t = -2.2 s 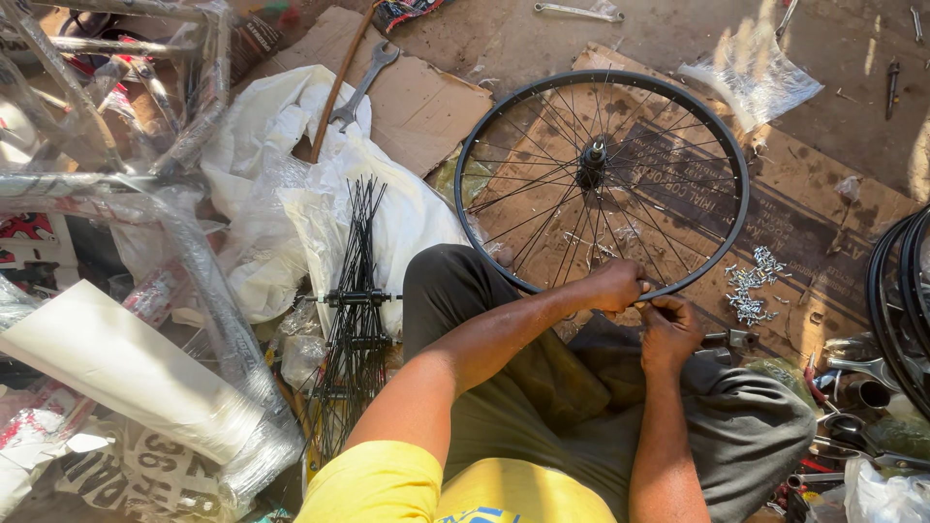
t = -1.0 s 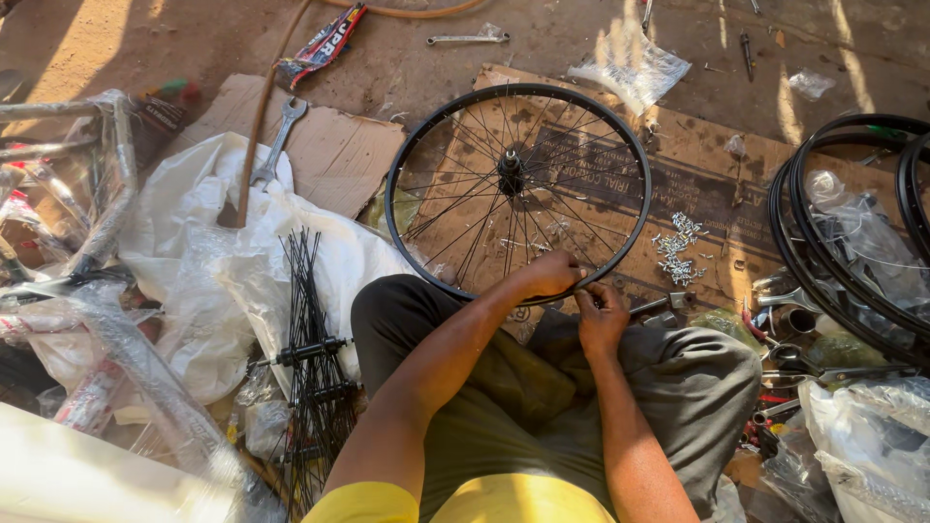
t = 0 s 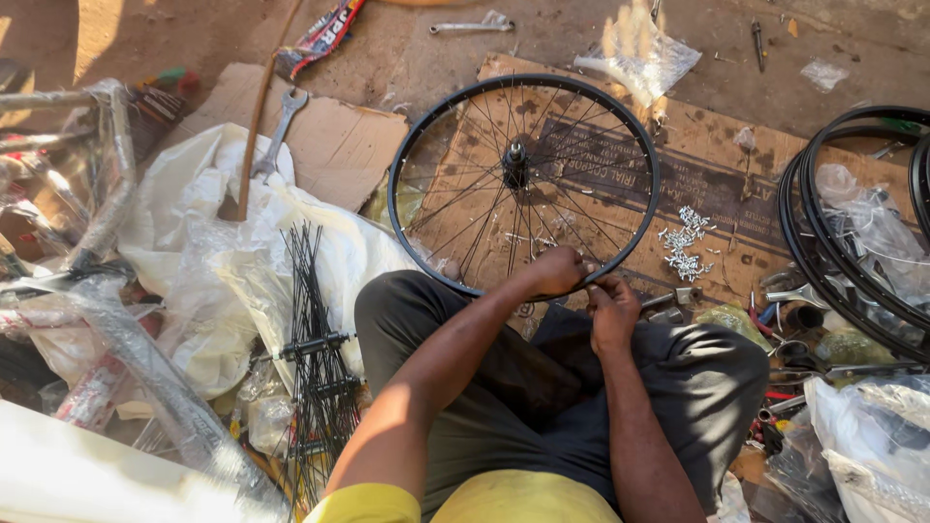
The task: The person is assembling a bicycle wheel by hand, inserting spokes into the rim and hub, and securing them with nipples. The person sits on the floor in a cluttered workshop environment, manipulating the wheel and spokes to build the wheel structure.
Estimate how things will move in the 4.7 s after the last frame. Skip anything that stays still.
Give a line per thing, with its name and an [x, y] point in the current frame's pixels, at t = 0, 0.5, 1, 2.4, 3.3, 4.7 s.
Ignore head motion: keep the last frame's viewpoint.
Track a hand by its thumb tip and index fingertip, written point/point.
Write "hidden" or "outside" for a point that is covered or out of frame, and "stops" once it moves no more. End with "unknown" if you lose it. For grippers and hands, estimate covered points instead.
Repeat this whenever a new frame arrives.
left hand: [590, 273]/[578, 278] [588, 281]/[574, 282] [596, 282]/[574, 285] [500, 232]/[492, 228] [497, 180]/[497, 176] [514, 202]/[507, 193]
right hand: [593, 285]/[595, 280] [625, 285]/[623, 273] [631, 281]/[631, 276] [603, 268]/[607, 272] [514, 145]/[529, 148] [525, 228]/[526, 217]

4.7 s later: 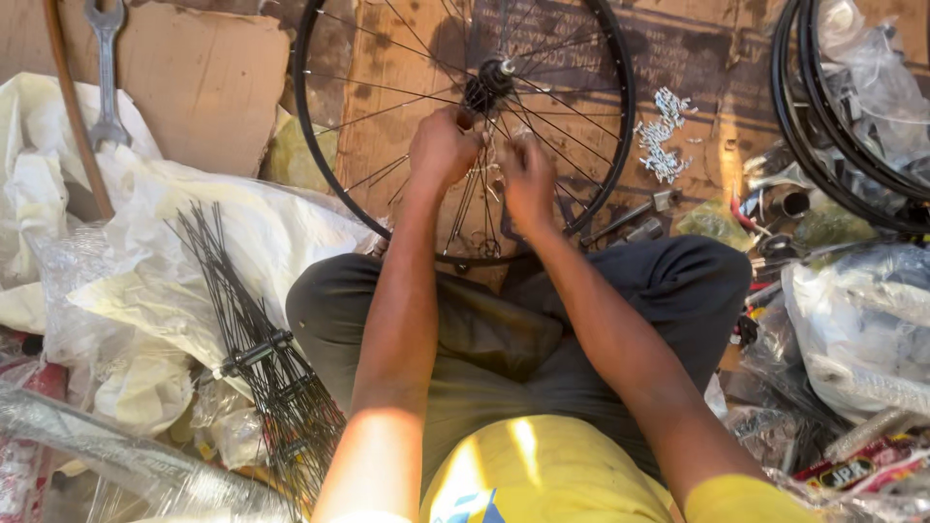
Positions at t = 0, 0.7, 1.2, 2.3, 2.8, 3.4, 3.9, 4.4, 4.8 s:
black spoked bicycle wheel: [468, 99] [464, 99] [461, 99] [487, 114] [482, 103] [452, 90] [462, 92] [469, 100] [481, 103]
left hand: [480, 133]/[467, 120] [474, 135]/[468, 127] [451, 131]/[436, 115] [495, 255]/[486, 243] [546, 205]/[533, 204] [543, 190]/[530, 184] [544, 199]/[529, 183] [547, 196]/[535, 191] [552, 194]/[539, 192]
right hand: [500, 159]/[497, 144] [487, 203]/[491, 217] [502, 201]/[497, 213] [565, 230]/[573, 235] [635, 201]/[642, 192] [563, 229]/[565, 221] [553, 225]/[561, 223] [559, 229]/[567, 227] [560, 229]/[564, 226]

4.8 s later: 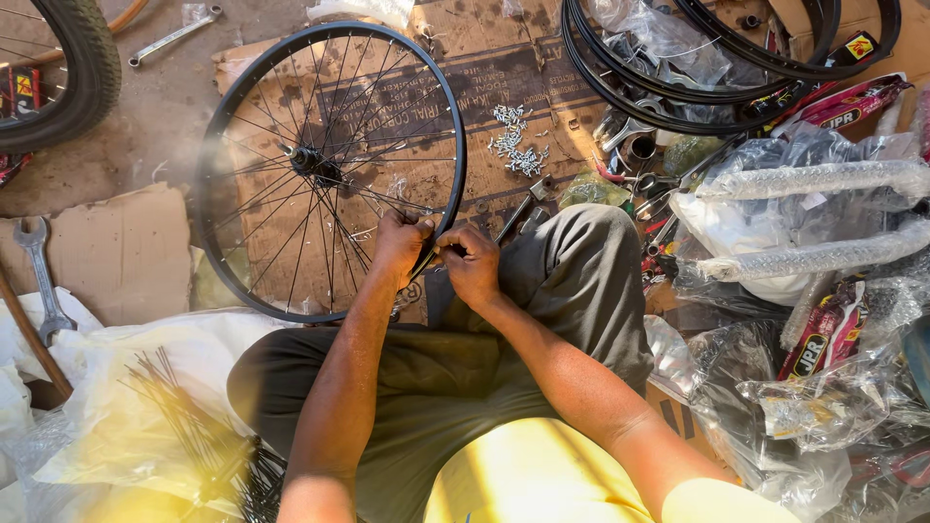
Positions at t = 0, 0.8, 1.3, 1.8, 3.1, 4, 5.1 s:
left hand: [430, 221]/[418, 224] [426, 215]/[416, 216] [421, 210]/[408, 214] [433, 217]/[434, 228] [436, 212]/[431, 227] [432, 217]/[430, 232] [416, 233]/[406, 223]
right hand: [443, 246]/[441, 241] [437, 243]/[441, 234] [436, 234]/[437, 226] [440, 236]/[443, 227] [447, 230]/[448, 222] [490, 190]/[492, 186] [463, 210]/[462, 208]

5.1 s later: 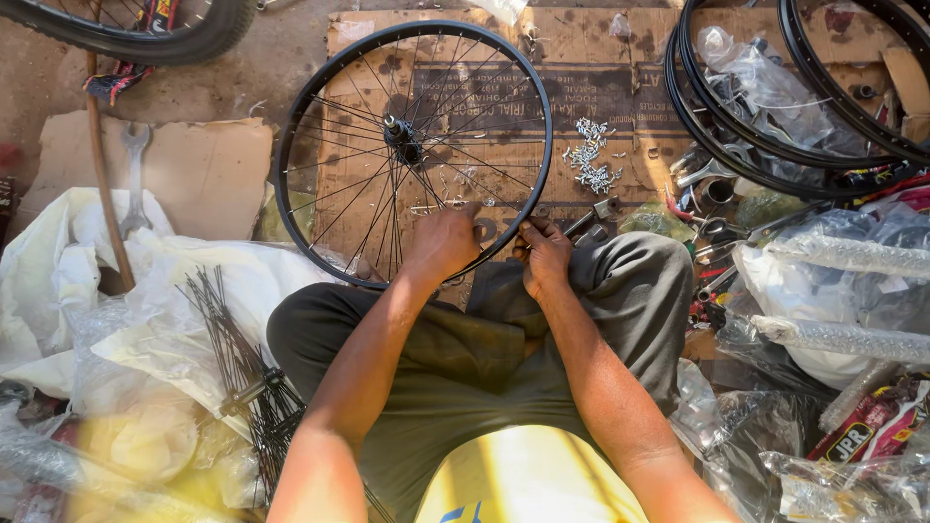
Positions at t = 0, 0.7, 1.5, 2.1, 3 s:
left hand: [474, 236]/[468, 224] [496, 228]/[486, 242] [499, 219]/[501, 229] stops
right hand: [524, 225]/[524, 223] [518, 229]/[521, 227] [511, 239]/[512, 232] [509, 242]/[510, 239] [504, 237]/[507, 231]

